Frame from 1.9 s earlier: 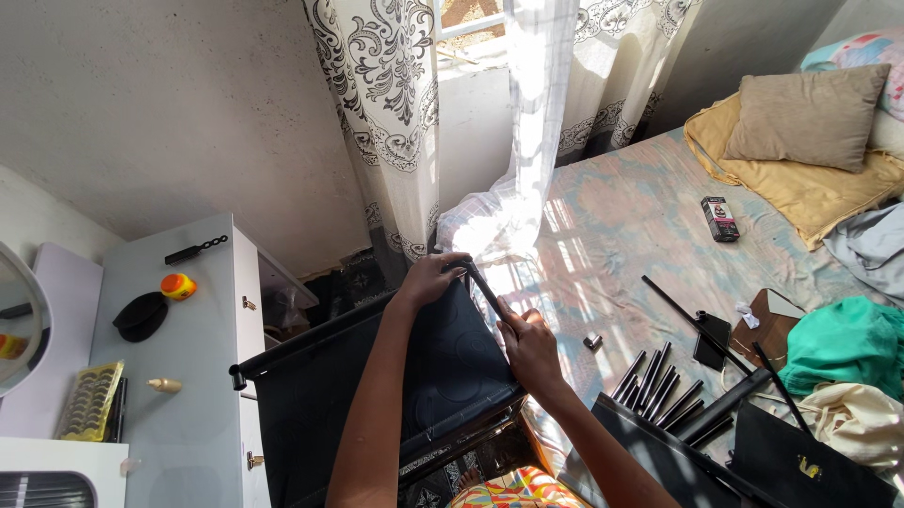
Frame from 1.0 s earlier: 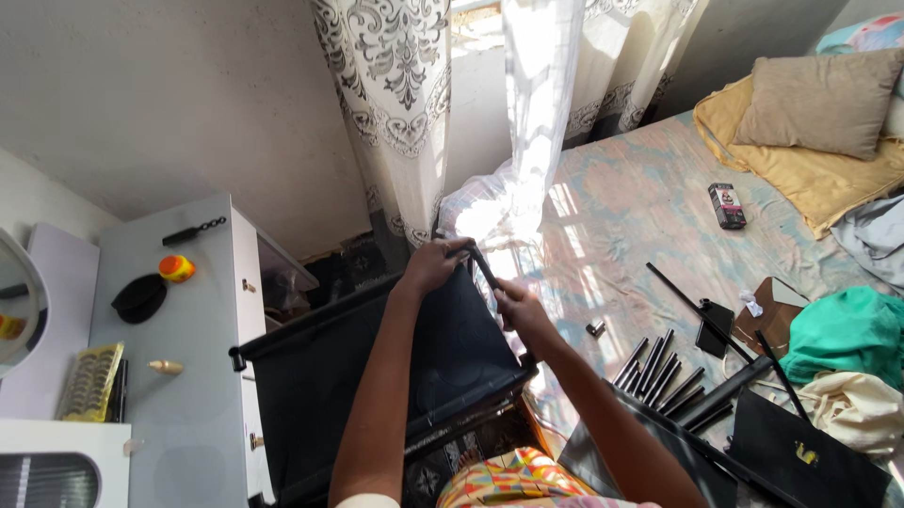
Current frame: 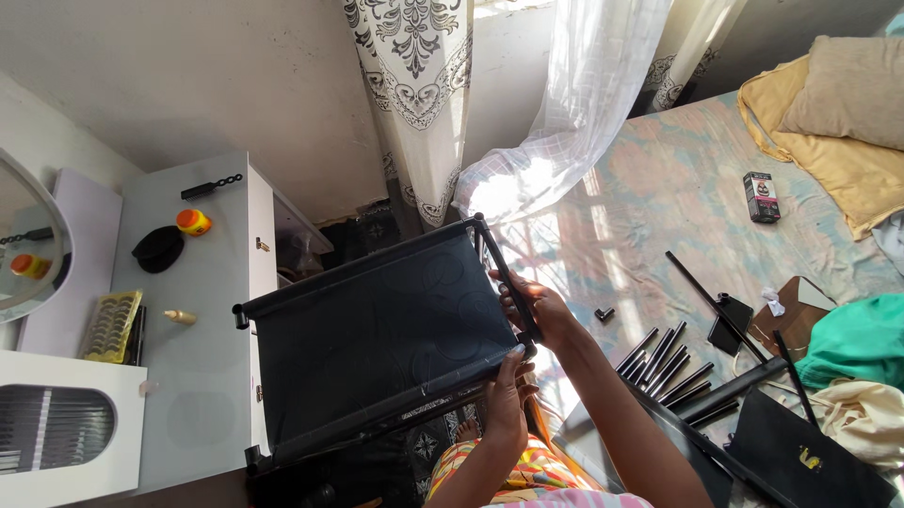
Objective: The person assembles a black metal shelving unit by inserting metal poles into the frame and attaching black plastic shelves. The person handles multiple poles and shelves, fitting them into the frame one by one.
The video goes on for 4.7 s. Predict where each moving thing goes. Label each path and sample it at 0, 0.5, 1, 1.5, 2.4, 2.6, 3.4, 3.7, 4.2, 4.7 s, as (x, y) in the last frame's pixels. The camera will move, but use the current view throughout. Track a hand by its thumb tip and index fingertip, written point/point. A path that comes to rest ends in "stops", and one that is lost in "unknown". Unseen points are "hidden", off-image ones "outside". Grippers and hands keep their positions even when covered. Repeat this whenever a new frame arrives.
black metal side pole: (508, 282) (510, 286) (510, 284) (508, 286) (509, 283) (509, 284) (514, 288) (513, 290) (520, 298) (573, 276)
left hand: (517, 355)/(524, 354) (518, 358)/(525, 358) (518, 357)/(525, 357) (516, 358)/(525, 362) (517, 361)/(524, 360) (515, 360)/(522, 360) (558, 413)/(556, 401) (474, 246)/(472, 228) (481, 236)/(482, 224) (493, 245)/(489, 222)
right hand: (515, 272)/(491, 276) (517, 281)/(494, 278) (515, 276)/(492, 276) (513, 275)/(490, 278) (516, 281)/(493, 277) (515, 283)/(493, 277) (513, 278)/(506, 276) (514, 274)/(496, 281) (516, 288)/(507, 300) (575, 270)/(563, 271)

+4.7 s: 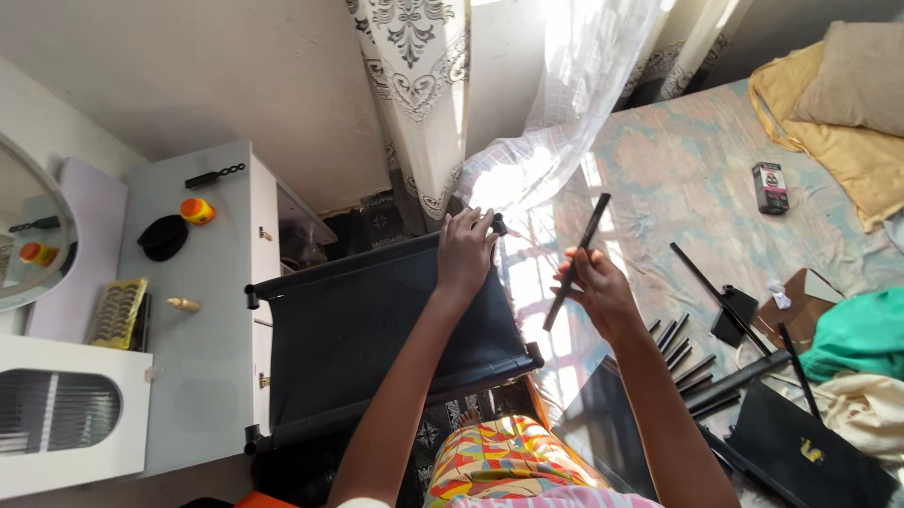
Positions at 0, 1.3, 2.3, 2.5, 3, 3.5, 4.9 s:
black metal side pole: (576, 262) (514, 292) (519, 301) stops
left hand: (495, 230)/(491, 206) (544, 370)/(522, 354) (500, 229)/(512, 214) (499, 226)/(517, 213) (497, 228)/(513, 210) (495, 228)/(508, 209) (490, 230)/(501, 205)
right hand: (579, 256)/(566, 257) (508, 268)/(499, 274) (517, 278)/(505, 293) (519, 279)/(507, 292) (520, 277)/(509, 291) (523, 272)/(514, 292) (512, 243)/(509, 244)

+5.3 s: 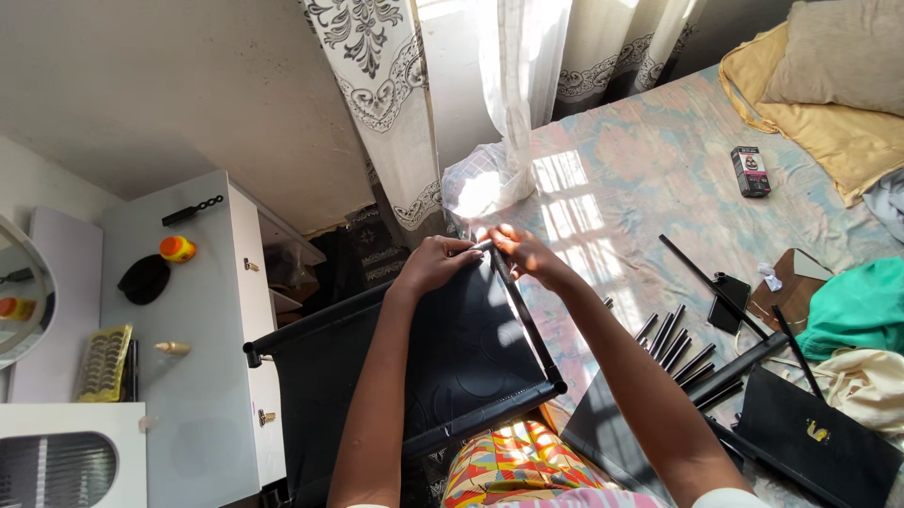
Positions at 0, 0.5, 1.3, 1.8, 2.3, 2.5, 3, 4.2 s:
left hand: (476, 255)/(475, 245) (476, 259)/(475, 249) (527, 229)/(502, 252) (524, 220)/(497, 251) (525, 221)/(495, 242) (517, 217)/(490, 247) (519, 215)/(490, 242) (488, 230)/(478, 238)
right hand: (498, 238)/(487, 242) (496, 237)/(489, 244) (500, 270)/(502, 253) (498, 270)/(502, 240) (497, 267)/(503, 237) (509, 265)/(511, 248) (506, 264)/(510, 234) (517, 259)/(511, 243)

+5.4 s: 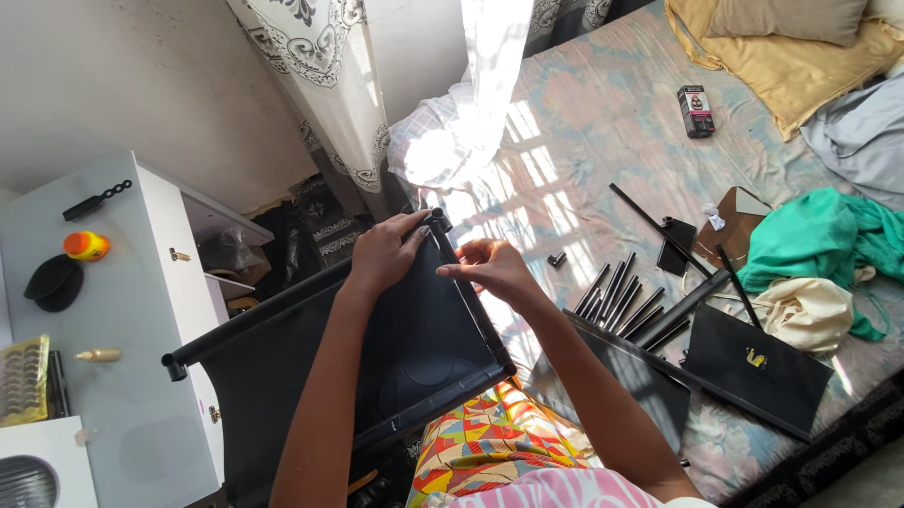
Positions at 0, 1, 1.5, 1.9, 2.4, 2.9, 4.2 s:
black shelving frame with shelf: (346, 367) (364, 360) (340, 318) (341, 330) (346, 343) (356, 347) (346, 358)
black metal side pole: (473, 299) (479, 293) (456, 257) (458, 266) (465, 271) (469, 278) (465, 295)
left hand: (425, 231)/(427, 212) (222, 498)/(246, 481) (182, 463)/(226, 437) (188, 471)/(228, 455) outside outside outside/(245, 482)
right hand: (445, 272)/(458, 259) (443, 215)/(443, 194) (413, 184)/(409, 174) (419, 194)/(421, 176) (419, 177)/(417, 188) (427, 175)/(424, 182) (502, 400)/(507, 399)

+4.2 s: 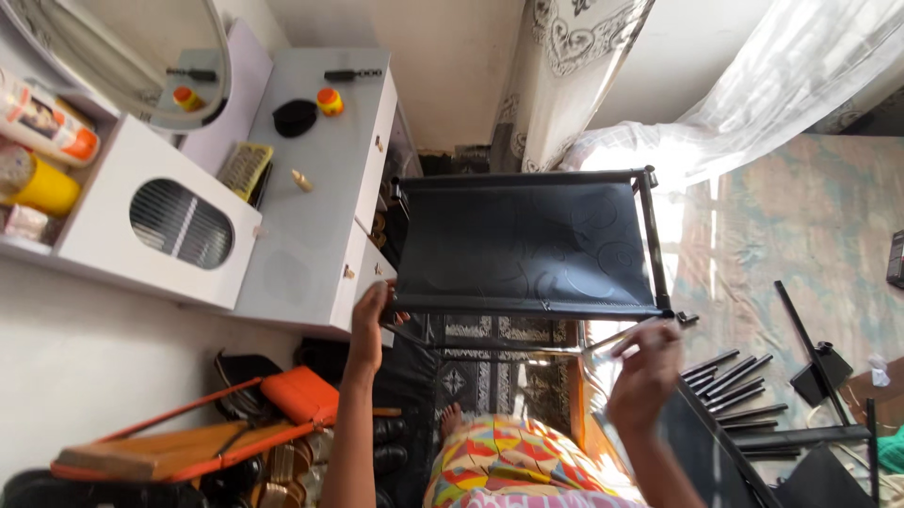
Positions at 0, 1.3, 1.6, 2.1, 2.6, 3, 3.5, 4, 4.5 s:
black shelving frame with shelf: (523, 244) (516, 258) (518, 256) (513, 256) (518, 257) stops
black metal side pole: (654, 244) (632, 259) (634, 256) (629, 256) (634, 257) (638, 259) (653, 264) (661, 271) (666, 267)
left hand: (379, 286)/(400, 286) (397, 284)/(420, 298) (397, 283)/(421, 296) (393, 283)/(416, 296) (400, 289)/(419, 289) (406, 287)/(427, 287) (403, 241)/(412, 245) (422, 211)/(422, 212) (425, 196)/(421, 187)
right hand: (649, 332)/(649, 337) (478, 312)/(467, 320) (474, 309)/(462, 318) (471, 313)/(459, 319) (469, 317)/(464, 323) (463, 317)/(459, 322) (527, 306)/(524, 322) (535, 304)/(529, 309) (540, 300)/(536, 304)

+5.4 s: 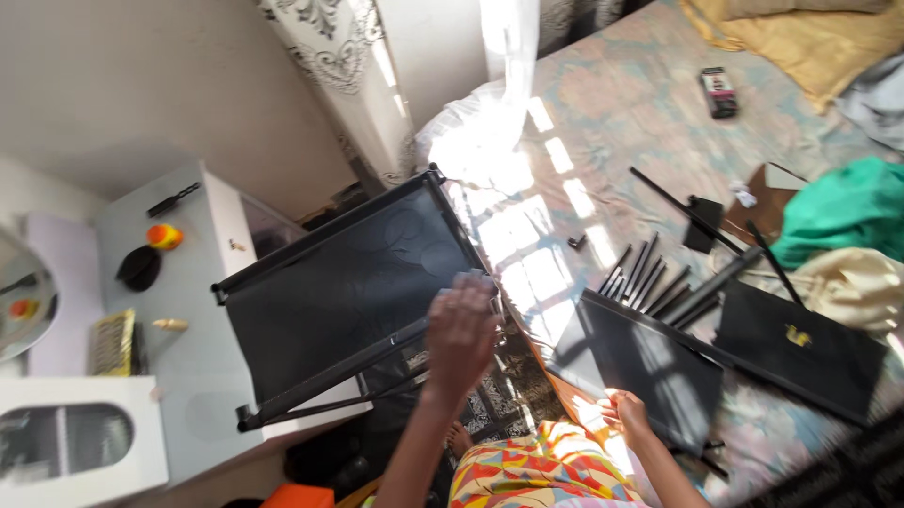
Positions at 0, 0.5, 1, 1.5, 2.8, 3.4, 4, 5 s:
black shelving frame with shelf: (353, 294) (353, 294) (363, 284) (371, 271) (357, 265) stops
black metal side pole: (460, 229) (460, 229) (459, 215) (459, 185) (448, 180) stops
short black metal pole: (614, 270) (614, 270) (614, 270) (614, 270) (614, 270) (614, 270) (607, 262) (543, 409)
left hand: (500, 316)/(486, 282) (388, 379)/(361, 361) (254, 422)/(261, 408) (228, 353)/(223, 346) (293, 392)/(297, 391) (471, 416)/(468, 417) (499, 476)/(495, 476) (543, 438)/(541, 425)
right hand: (608, 387)/(602, 387) (565, 318)/(560, 322) (504, 249)/(492, 261) (515, 225)/(503, 234) (625, 335)/(627, 339) (632, 286)/(634, 281) (591, 282)/(605, 275) (548, 380)/(551, 361)

